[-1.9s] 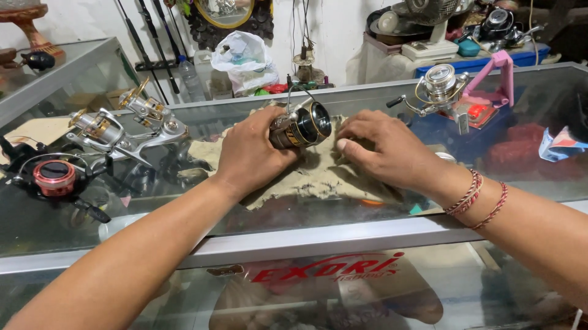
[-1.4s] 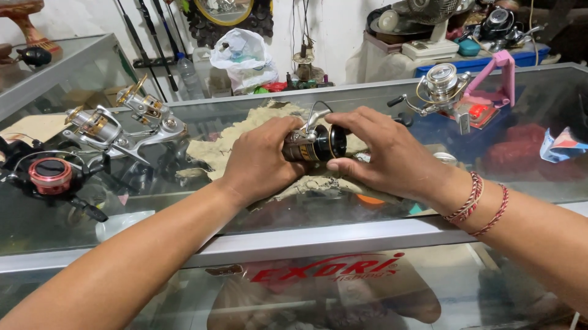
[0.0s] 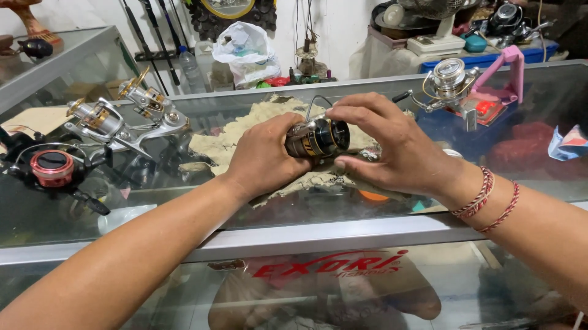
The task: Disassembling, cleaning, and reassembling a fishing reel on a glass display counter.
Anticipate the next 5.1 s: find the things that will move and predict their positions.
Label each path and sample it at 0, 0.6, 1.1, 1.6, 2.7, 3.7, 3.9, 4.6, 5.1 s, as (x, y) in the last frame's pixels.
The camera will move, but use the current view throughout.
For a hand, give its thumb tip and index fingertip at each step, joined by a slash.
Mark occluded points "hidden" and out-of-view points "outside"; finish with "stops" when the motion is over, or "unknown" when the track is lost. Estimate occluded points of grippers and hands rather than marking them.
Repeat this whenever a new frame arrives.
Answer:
silver spinning reel body: (296, 142) (297, 142) (297, 143) (297, 142) (285, 134) (292, 137) (295, 139) (287, 134) (288, 136)
black and gold spool: (331, 137) (331, 138) (332, 137) (331, 136) (318, 126) (327, 131) (328, 134) (320, 125) (322, 127)
tattered beige cloth: (299, 167) (299, 167) (299, 167) (299, 167) (299, 167) (322, 164) (326, 169) (328, 156) (328, 159)
left hand: (309, 159)/(306, 130) (306, 162)/(307, 132) (308, 164)/(307, 132) (305, 163)/(309, 133) (301, 154)/(296, 128) (297, 155)/(302, 124) (298, 159)/(304, 127) (301, 153)/(302, 118) (291, 150)/(302, 117)
right hand: (335, 164)/(328, 115) (342, 137)/(338, 121) (350, 133)/(352, 138) (352, 121)/(362, 136) (369, 136)/(383, 110) (373, 112)/(370, 94) (363, 124)/(357, 109) (369, 109)/(354, 115) (362, 138)/(346, 130)

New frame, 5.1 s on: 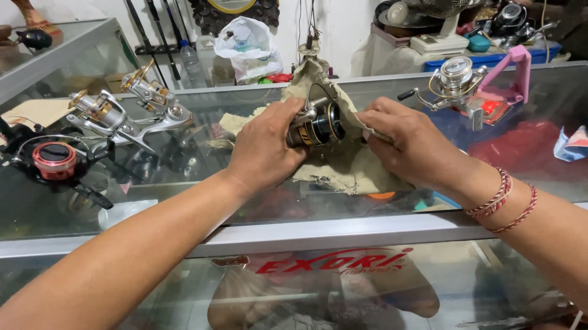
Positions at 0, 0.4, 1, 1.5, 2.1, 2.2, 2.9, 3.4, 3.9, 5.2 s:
silver spinning reel body: (294, 130) (298, 135) (298, 134) (299, 137) (305, 144) (308, 143) (296, 120) (318, 112) (310, 121) (316, 123)
black and gold spool: (328, 122) (332, 128) (333, 127) (333, 132) (333, 146) (336, 144) (328, 111) (349, 104) (342, 116) (392, 97)
tattered beige cloth: (335, 154) (337, 156) (342, 156) (338, 157) (345, 163) (352, 164) (320, 168) (298, 177) (305, 178) (305, 178)
left hand: (297, 145)/(308, 111) (297, 150)/(310, 116) (305, 148)/(314, 115) (304, 151)/(315, 119) (304, 163)/(316, 125) (312, 159)/(321, 124) (298, 135)/(306, 100) (329, 125)/(333, 90) (313, 141)/(322, 100) (321, 136)/(318, 113)
right hand: (368, 133)/(352, 126) (360, 125)/(346, 109) (377, 121)/(355, 104) (364, 128)/(346, 107) (349, 147)/(342, 122) (349, 135)/(344, 120) (345, 157)/(332, 143) (336, 162)/(318, 155) (353, 140)/(358, 84) (416, 71)/(387, 76)

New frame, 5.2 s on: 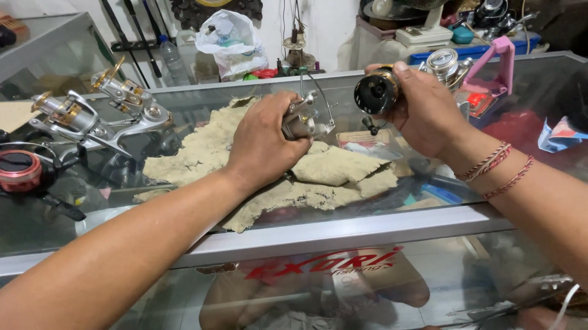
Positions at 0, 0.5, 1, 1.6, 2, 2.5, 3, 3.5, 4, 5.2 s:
silver spinning reel body: (300, 122) (311, 132) (314, 135) (304, 133) (305, 129) (305, 132) (305, 135) (306, 136) (310, 132) (313, 133)
black and gold spool: (377, 93) (366, 104) (354, 113) (343, 124) (347, 118) (349, 119) (347, 123) (355, 121) (363, 110) (356, 117)
left hand: (305, 135)/(301, 111) (322, 148)/(313, 114) (317, 153)/(309, 118) (324, 153)/(314, 108) (315, 147)/(313, 107) (318, 152)/(316, 108) (319, 155)/(319, 112) (320, 154)/(319, 115) (330, 147)/(316, 118) (327, 145)/(316, 117)
right hand: (400, 65)/(371, 70) (385, 72)/(358, 79) (368, 95)/(345, 75) (351, 135)/(340, 97) (356, 128)/(348, 93) (357, 128)/(350, 92) (355, 128)/(349, 98) (355, 134)/(347, 99) (379, 88)/(352, 81) (369, 91)/(342, 89)

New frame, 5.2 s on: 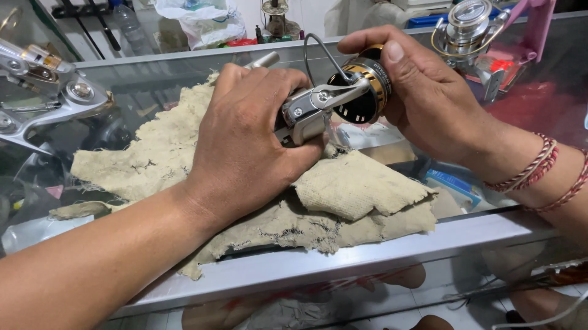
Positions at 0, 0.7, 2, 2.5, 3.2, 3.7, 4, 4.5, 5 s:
silver spinning reel body: (303, 114) (305, 109) (306, 114) (308, 115) (306, 116) (281, 98) (286, 107) (282, 110) (282, 113)
black and gold spool: (364, 89) (359, 90) (360, 91) (363, 92) (354, 92) (336, 80) (336, 91) (333, 100) (334, 102)
left hand: (323, 130)/(307, 90) (323, 131)/(305, 88) (317, 136)/(307, 93) (327, 130)/(310, 96) (328, 129)/(308, 89) (317, 131)/(292, 68) (318, 146)/(303, 76) (313, 149)/(304, 79) (311, 149)/(303, 84)
right hand: (386, 47)/(342, 48) (380, 45)/(342, 50) (384, 48)/(343, 53) (385, 42)/(347, 59) (385, 53)/(348, 58) (368, 108)/(339, 28) (357, 106)/(339, 46) (359, 122)/(330, 58) (356, 128)/(329, 61)

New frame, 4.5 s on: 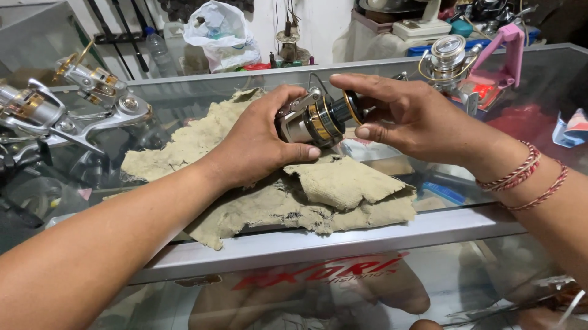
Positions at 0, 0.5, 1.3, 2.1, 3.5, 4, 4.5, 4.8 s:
silver spinning reel body: (294, 123) (294, 125) (292, 121) (297, 121) (276, 100) (279, 124) (264, 125) (264, 123)
black and gold spool: (335, 116) (337, 117) (330, 115) (335, 114) (309, 88) (314, 119) (298, 124) (299, 123)
round drag knob cap: hidden hidden hidden hidden (451, 147) (451, 147) (431, 136) (408, 119)
left hand: (319, 155)/(313, 99) (317, 156)/(312, 103) (321, 152)/(308, 97) (323, 150)/(315, 95) (304, 133)/(297, 84) (297, 153)/(306, 115) (275, 156)/(300, 111) (285, 158)/(301, 107)
right hand: (356, 134)/(334, 83) (354, 138)/(332, 86) (350, 136)/(331, 83) (363, 99)/(351, 91) (394, 95)/(391, 91) (434, 165)/(422, 137) (431, 155)/(412, 134) (413, 123)/(391, 116)

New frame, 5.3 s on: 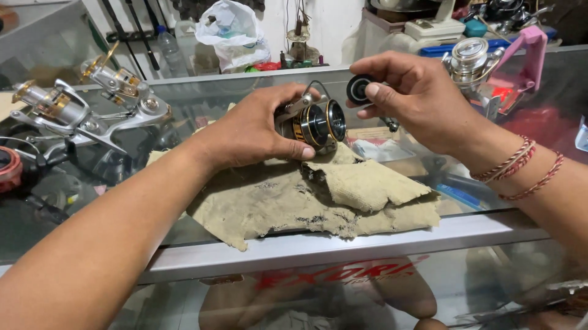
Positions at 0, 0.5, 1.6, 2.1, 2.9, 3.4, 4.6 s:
silver spinning reel body: (289, 126) (292, 123) (297, 123) (297, 122) (304, 111) (309, 115) (318, 119)
black and gold spool: (323, 124) (327, 122) (328, 120) (328, 121) (332, 104) (337, 109) (344, 116)
round drag knob cap: (361, 90) (364, 101) (353, 113) (358, 115) (362, 104) (358, 108) (361, 118)
left hand: (313, 156)/(320, 97) (318, 156)/(324, 96) (324, 155)/(324, 106) (326, 156)/(325, 105) (319, 135)/(311, 88) (304, 134)/(317, 88) (297, 127)/(323, 94)
right hand: (363, 90)/(352, 73) (361, 107)/(351, 88) (361, 123)/(349, 108) (359, 121)/(357, 117) (363, 103)/(372, 101) (364, 107)/(368, 105) (364, 124)/(371, 116)

